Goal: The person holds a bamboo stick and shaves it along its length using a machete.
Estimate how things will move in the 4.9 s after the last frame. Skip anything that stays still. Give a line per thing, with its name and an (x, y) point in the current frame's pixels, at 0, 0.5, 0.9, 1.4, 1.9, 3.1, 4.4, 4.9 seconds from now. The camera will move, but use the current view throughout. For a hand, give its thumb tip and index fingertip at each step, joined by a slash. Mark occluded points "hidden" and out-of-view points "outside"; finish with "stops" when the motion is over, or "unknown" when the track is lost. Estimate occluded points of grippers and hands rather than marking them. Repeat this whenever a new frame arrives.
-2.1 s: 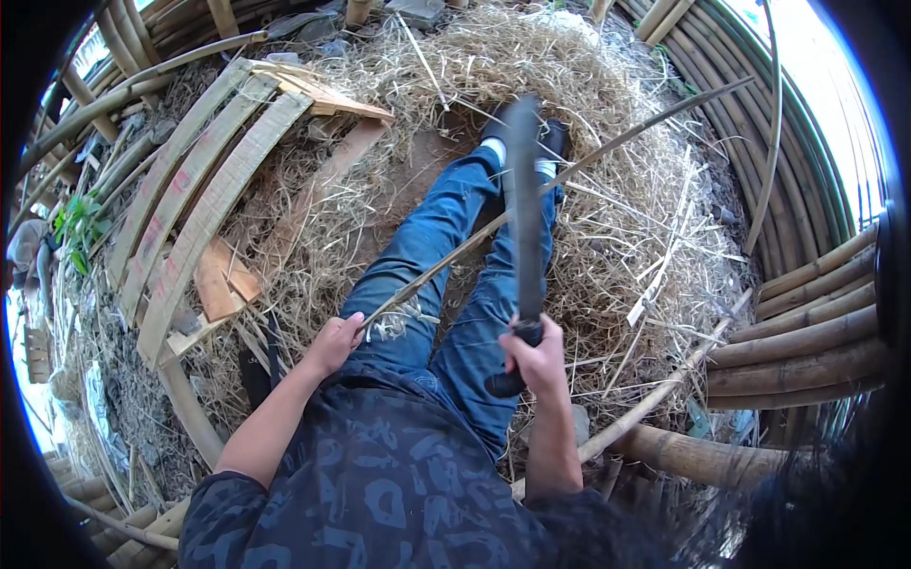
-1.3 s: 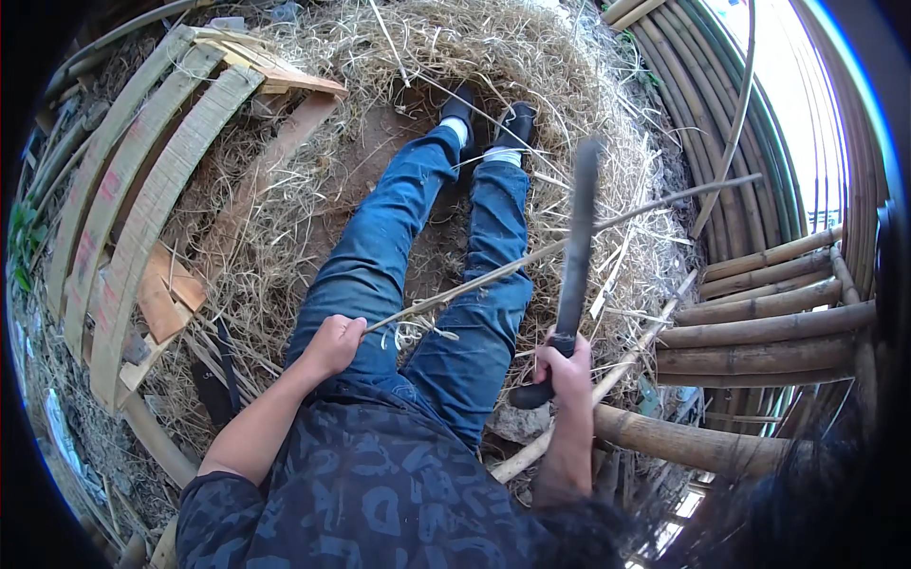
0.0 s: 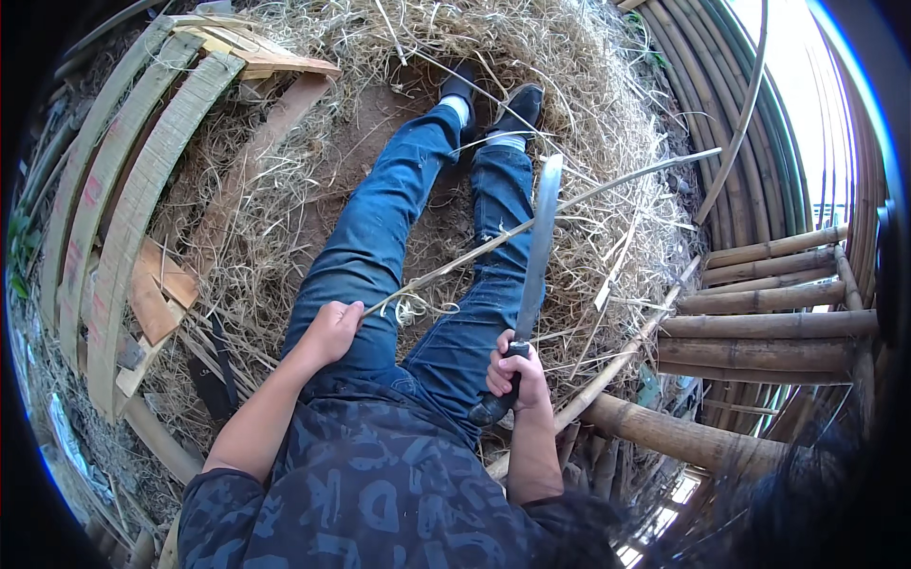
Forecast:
black-handled machete: (534, 289) (492, 289) (492, 296) (493, 303) (523, 297) (489, 293) (508, 284) (495, 280)
thin bamboo stick: (527, 225) (519, 228) (498, 251) (489, 262) (492, 268) (496, 266) (524, 281) (526, 266)
left hand: (359, 302)/(347, 332) (360, 303)/(345, 332) (372, 311)/(363, 332) (383, 316)/(364, 327) (403, 307)/(385, 313) (403, 311)/(393, 313) (347, 311)/(327, 316) (344, 308)/(319, 316)
right hand: (500, 363)/(503, 349) (481, 376)/(486, 364) (483, 373)/(490, 363) (478, 370)/(485, 365) (493, 362)/(500, 355) (464, 355)/(470, 347) (480, 340)/(487, 336) (476, 340)/(483, 335)

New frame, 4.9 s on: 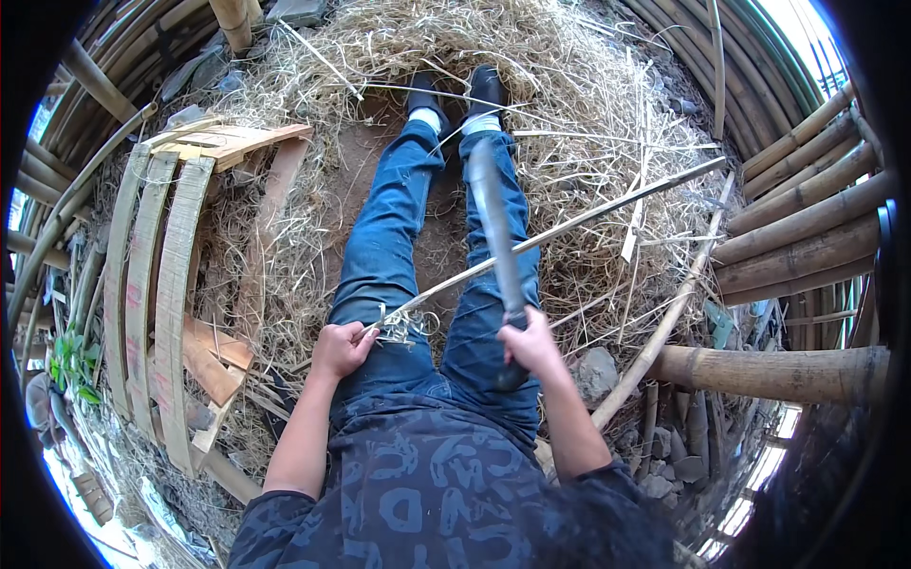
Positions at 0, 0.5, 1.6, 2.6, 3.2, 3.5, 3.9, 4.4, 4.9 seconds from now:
black-handled machete: (505, 263) (567, 242) (530, 240) (504, 257) (494, 263) (422, 328) (489, 268) (607, 226) (566, 236)
thin bamboo stick: (535, 240) (538, 228) (528, 214) (526, 217) (519, 212) (529, 241) (507, 212) (524, 271) (511, 252)
left hand: (373, 331)/(354, 344) (378, 328)/(360, 342) (377, 325)/(363, 338) (380, 325)/(365, 338) (378, 325)/(367, 335) (380, 328)/(367, 336) (376, 327)/(365, 337) (356, 355)/(340, 361) (342, 338)/(334, 353)
right hand: (503, 327)/(510, 321) (535, 302)/(543, 296) (497, 313)/(504, 306) (495, 329)/(500, 321) (478, 341)/(482, 332) (468, 385)/(465, 376) (487, 337)/(493, 327) (575, 279)/(583, 273) (545, 294)/(551, 287)

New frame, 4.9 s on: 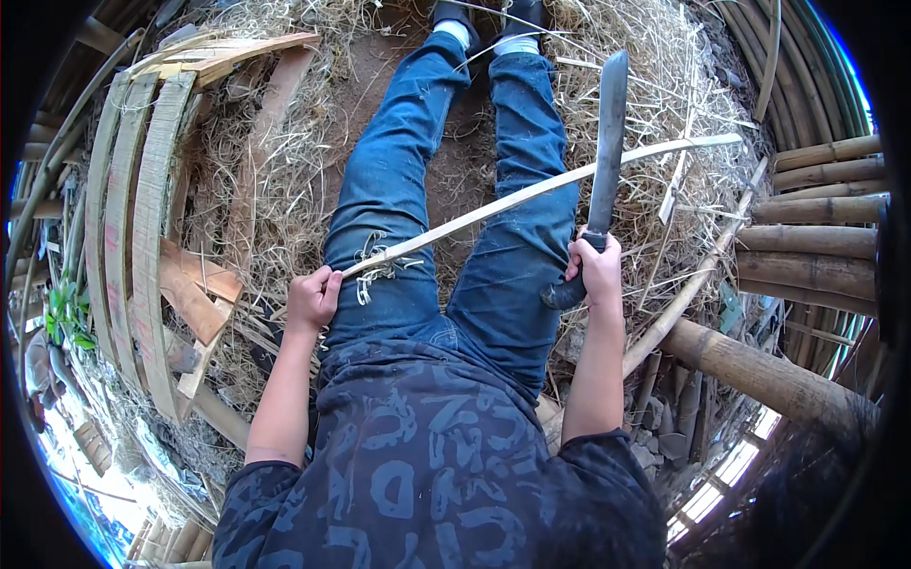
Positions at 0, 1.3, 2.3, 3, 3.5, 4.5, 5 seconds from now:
black-handled machete: (605, 182) (535, 162) (539, 157) (541, 152) (449, 184) (563, 152) (672, 153)
thin bamboo stick: (538, 189) (527, 177) (524, 164) (517, 161) (508, 130) (581, 155) (593, 176)
left hand: (336, 270)/(327, 287) (347, 269)/(336, 286) (348, 271)/(340, 288) (350, 271)/(347, 286) (360, 257)/(358, 273) (368, 265)/(362, 280) (337, 277)/(333, 297)
right hand: (572, 243)/(580, 236) (533, 236)/(537, 232) (533, 227)/(536, 224) (509, 233)/(513, 229) (465, 272)/(469, 268) (554, 262)/(559, 260) (610, 234)/(619, 230)

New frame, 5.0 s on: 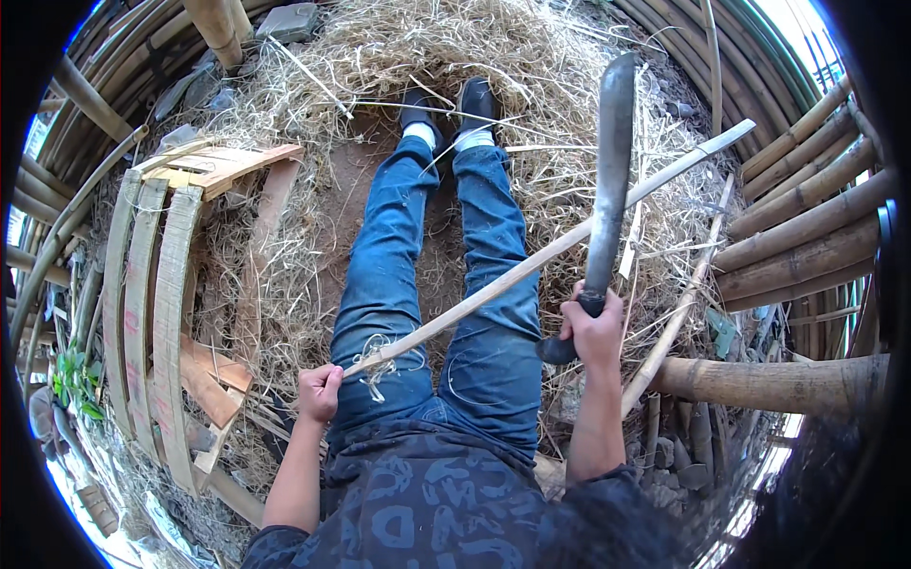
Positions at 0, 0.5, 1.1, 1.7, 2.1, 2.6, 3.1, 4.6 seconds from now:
black-handled machete: (608, 216) (572, 244) (515, 240) (530, 241) (558, 231) (505, 256) (530, 233) (472, 247)
thin bamboo stick: (549, 252) (534, 271) (532, 262) (512, 237) (528, 255) (515, 252) (518, 249) (501, 236)
right hand: (565, 302)/(572, 296) (559, 319)/(564, 316) (526, 324)/(531, 319) (506, 319)/(513, 315) (538, 313)/(542, 305) (524, 332)/(528, 323) (510, 319)/(514, 312) (468, 333)/(468, 328)

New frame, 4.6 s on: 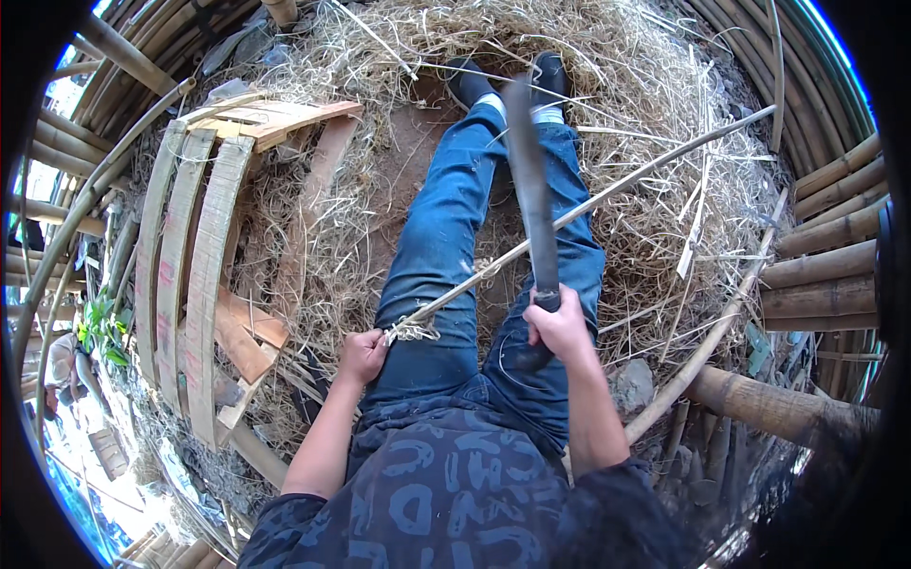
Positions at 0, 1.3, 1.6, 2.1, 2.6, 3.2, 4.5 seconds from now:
black-handled machete: (539, 225) (486, 259) (447, 285) (599, 255) (682, 311) (654, 305) (619, 292)
thin bamboo stick: (567, 218) (550, 232) (568, 229) (555, 285) (593, 324) (563, 320) (582, 303)
left hand: (388, 336)/(378, 348) (400, 334)/(385, 351) (424, 321)/(406, 341) (439, 333)/(414, 341) (508, 481)/(508, 441) outside (421, 367)/(396, 387)
right hand: (525, 314)/(525, 308) (508, 342)/(506, 329) (500, 354)/(499, 341) (554, 322)/(561, 321) (604, 316)/(615, 320) (579, 314)/(591, 319) (547, 319)/(555, 324)

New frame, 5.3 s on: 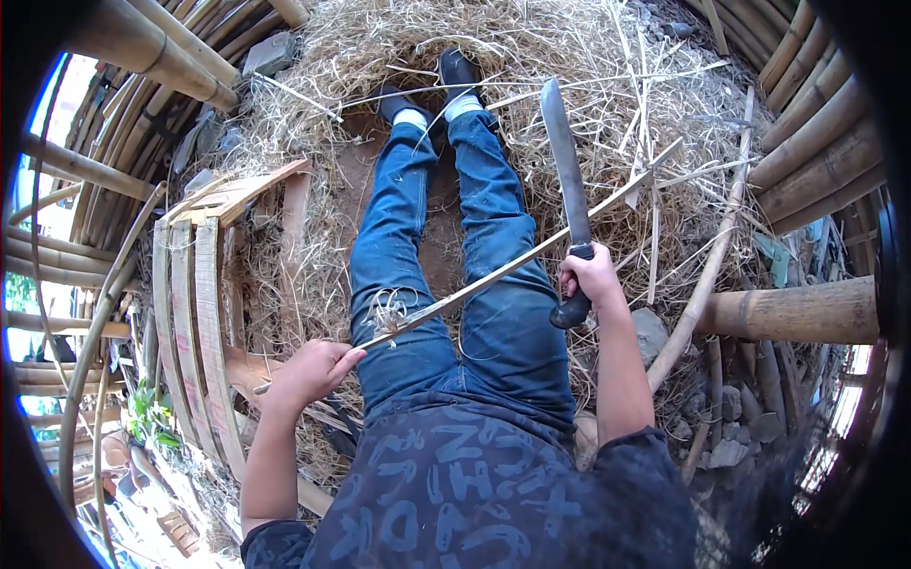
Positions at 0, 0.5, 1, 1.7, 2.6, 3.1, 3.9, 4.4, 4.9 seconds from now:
black-handled machete: (575, 205) (574, 216) (581, 219) (583, 226) (586, 232) (564, 244) (532, 250) (530, 253) (555, 244)
left hand: (363, 353)/(342, 367) (385, 366)/(372, 378) (386, 359)/(370, 373) (384, 353)/(361, 374) (388, 331)/(365, 351) (401, 317)/(375, 338) (409, 307)/(387, 323) stops
right hand: (564, 263)/(568, 259) (568, 268)/(570, 267) (573, 271)/(575, 270) (570, 278)/(572, 279) (591, 287)/(593, 281) (572, 301)/(574, 297) (540, 312)/(541, 305) (536, 309)/(538, 302) (537, 303)/(540, 295)

